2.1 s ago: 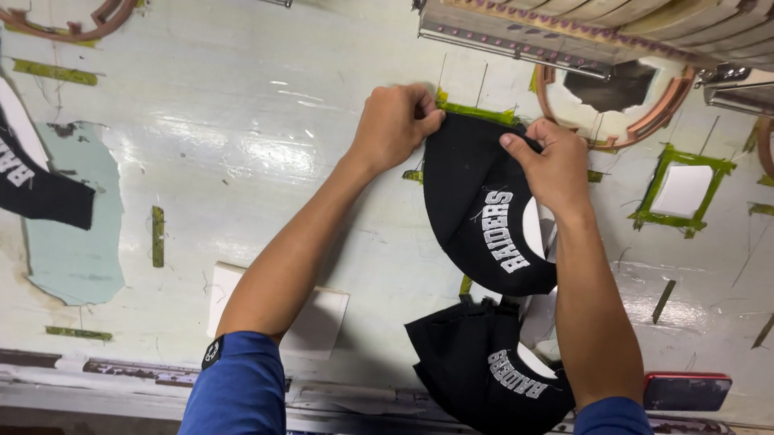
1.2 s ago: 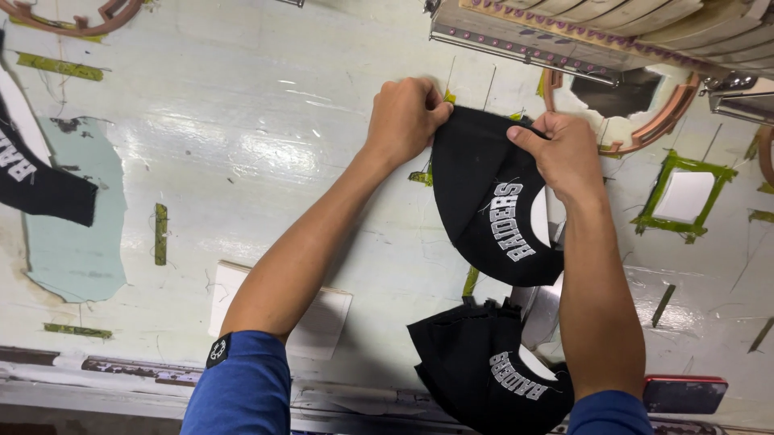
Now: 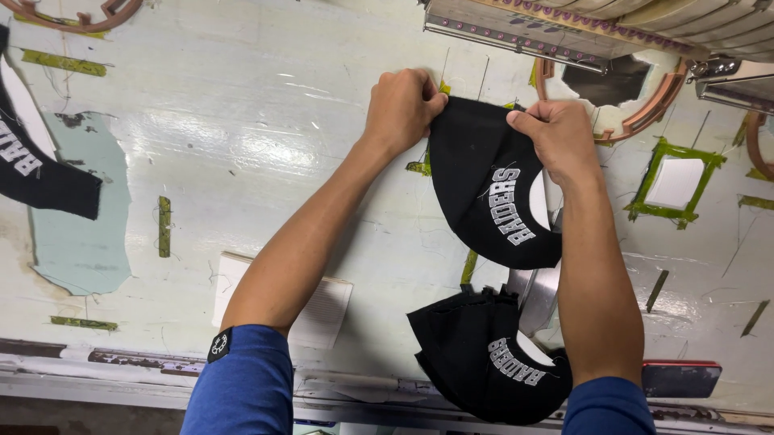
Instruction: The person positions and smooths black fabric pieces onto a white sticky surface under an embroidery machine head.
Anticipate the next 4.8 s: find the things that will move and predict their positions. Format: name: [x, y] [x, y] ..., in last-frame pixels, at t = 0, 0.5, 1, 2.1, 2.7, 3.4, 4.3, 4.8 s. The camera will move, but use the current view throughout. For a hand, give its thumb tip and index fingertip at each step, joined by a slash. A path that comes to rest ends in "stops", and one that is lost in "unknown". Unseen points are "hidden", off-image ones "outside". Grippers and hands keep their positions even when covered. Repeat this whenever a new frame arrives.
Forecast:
black RAIDERS fabric piece: [486, 184] [493, 191] [509, 202] [521, 231] [500, 208] [504, 210] [525, 210] [520, 220]
left hand: [439, 98]/[432, 111] [491, 128]/[503, 112] [479, 145]/[512, 121] [497, 195]/[512, 128] [475, 171]/[472, 103] [456, 203]/[465, 111] [508, 190]/[520, 129] [508, 196]/[521, 132]
right hand: [508, 115]/[525, 136] [509, 113]/[522, 128] [531, 169]/[546, 190] [544, 182]/[554, 151] [485, 170]/[505, 117] [483, 196]/[507, 122] [513, 171]/[551, 174] [523, 196]/[557, 180]

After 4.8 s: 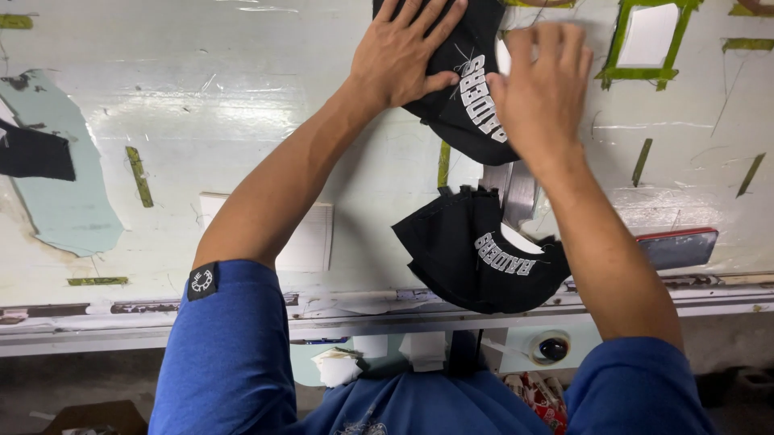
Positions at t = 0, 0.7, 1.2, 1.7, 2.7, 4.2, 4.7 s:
black RAIDERS fabric piece: hidden hidden hidden hidden [649, 348] [748, 109] [710, 100]
stack of black RAIDERS fabric pieces: [475, 251] [475, 251] [475, 251] [475, 251] outside outside outside
left hand: [463, 79]/[463, 1] [463, 83]/outside [436, 63]/outside [441, 98]/[423, 38] outside [652, 52]/[636, 53] [638, 43]/[630, 39]
right hand: [478, 75]/[508, 47] [480, 93]/[498, 35] [432, 50]/outside unknown

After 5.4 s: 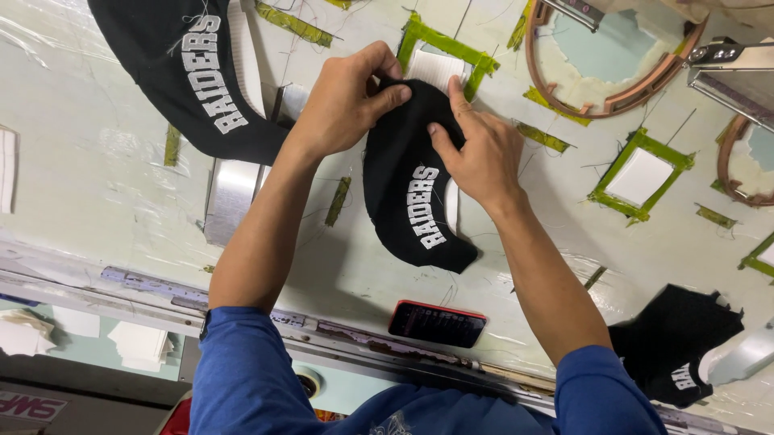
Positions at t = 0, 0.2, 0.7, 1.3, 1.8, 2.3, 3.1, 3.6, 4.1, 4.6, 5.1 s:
black RAIDERS fabric piece: [411, 179] [413, 176] [430, 155] [438, 144] [441, 141] [446, 142] [447, 136] [448, 134] [454, 139] [456, 159] [462, 174]
left hand: [405, 92]/[393, 84] [389, 93]/[387, 89] [410, 45]/[405, 45] [405, 42]/[402, 49] [410, 28]/[403, 40] [408, 36]/[402, 37] [408, 27]/[398, 40] [407, 27]/[399, 40] [405, 25]/[396, 43] [415, 21]/[402, 21] [440, 82]/[464, 53]
right hand: [435, 124]/[453, 77] [447, 126]/[460, 96] [480, 81]/[499, 104] [479, 81]/[504, 107] [484, 72]/[516, 103] [486, 76]/[491, 96] [483, 69]/[513, 100] [484, 68]/[511, 100] [483, 64]/[488, 89] [478, 63]/[505, 94] [480, 164]/[498, 152]

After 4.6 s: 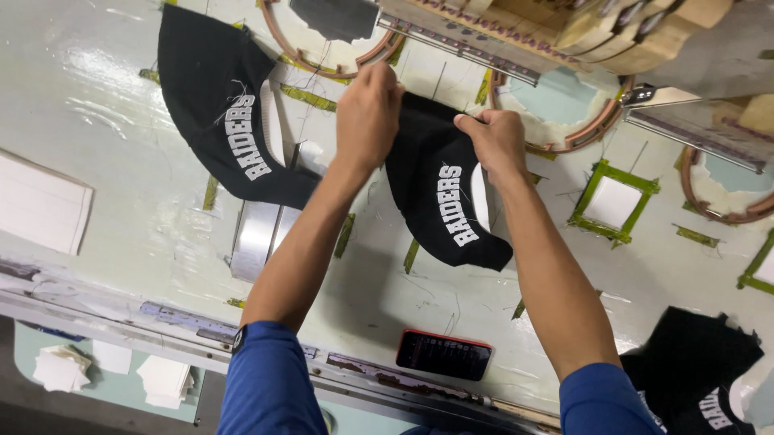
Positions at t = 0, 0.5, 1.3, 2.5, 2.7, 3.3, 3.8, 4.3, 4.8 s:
black RAIDERS fabric piece: [435, 184] [441, 187] [451, 189] [452, 185] [453, 187] [443, 192] [443, 193] [442, 191] [447, 183]
left hand: [402, 89]/[391, 89] [426, 132]/[443, 109] [427, 143]/[443, 110] [381, 137]/[392, 122] [446, 144]/[459, 115] [457, 169]/[468, 122] [436, 163]/[437, 105] [434, 195]/[428, 106] [422, 202]/[420, 111]
right hand: [456, 116]/[478, 137] [462, 192]/[480, 184] [477, 199]/[478, 183] [482, 196]/[472, 180] [477, 198]/[470, 179] [506, 208]/[515, 183] [446, 157]/[448, 117] [448, 162]/[447, 114] [439, 172]/[454, 115]

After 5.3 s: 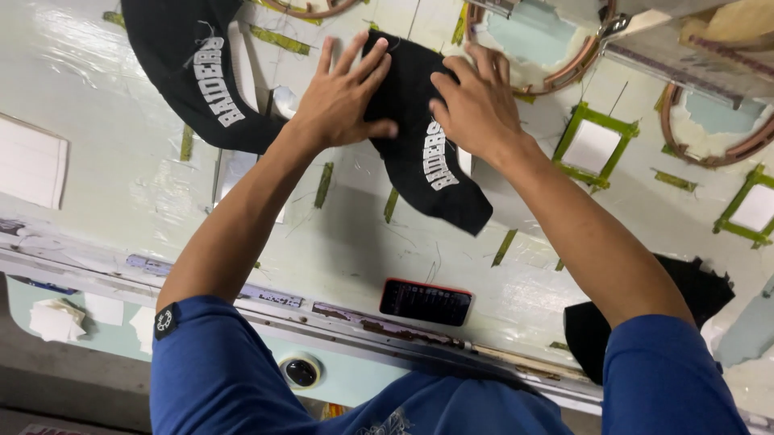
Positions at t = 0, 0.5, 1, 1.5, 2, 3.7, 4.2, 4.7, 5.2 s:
black RAIDERS fabric piece: [421, 135] [409, 133] [385, 128] [415, 119] [364, 112] [356, 105] [390, 115] [411, 119] [411, 125]
left hand: [393, 129]/[391, 56] [415, 96]/[423, 50] [413, 95]/[423, 54] [407, 90]/[422, 54] [411, 92]/[416, 70] [401, 81]/[414, 49] [424, 104]/[427, 54] [425, 110]/[427, 55] [391, 141]/[385, 53]
right hand: [429, 109]/[431, 73] [427, 154]/[448, 103] [383, 138]/[376, 102] [451, 95]/[455, 104] [401, 82]/[437, 88] [410, 66]/[421, 62] [445, 76]/[454, 88] [443, 50]/[447, 52] [424, 113]/[433, 60]

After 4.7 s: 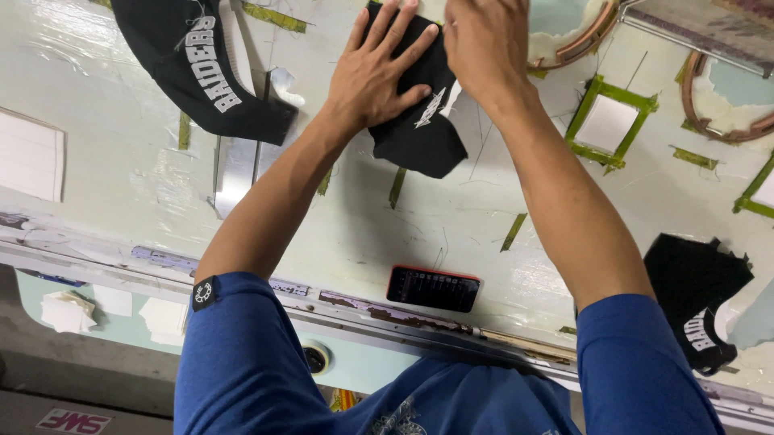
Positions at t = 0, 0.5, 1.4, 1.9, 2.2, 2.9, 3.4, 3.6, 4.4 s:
black RAIDERS fabric piece: [417, 97] [418, 103] [417, 101] [411, 113] [418, 118] [408, 106] stops
black RAIDERS fabric piece: hidden hidden hidden hidden hidden [679, 287] [725, 340] [597, 299] [599, 280]
left hand: [432, 87]/[434, 26] [396, 121]/[389, 25] [406, 135]/[394, 58] [376, 95]/[375, 49] [391, 106]/[378, 42] [595, 293]/[617, 275] outside outside [580, 230]/[592, 208]
right hand: [451, 19]/[456, 21] [430, 90]/[441, 32] [407, 173]/[416, 122] [416, 103]/[419, 102] [393, 103]/[416, 50] [689, 300]/[697, 308] [693, 342]/[700, 343] [587, 275]/[608, 250] [610, 235]/[624, 236]

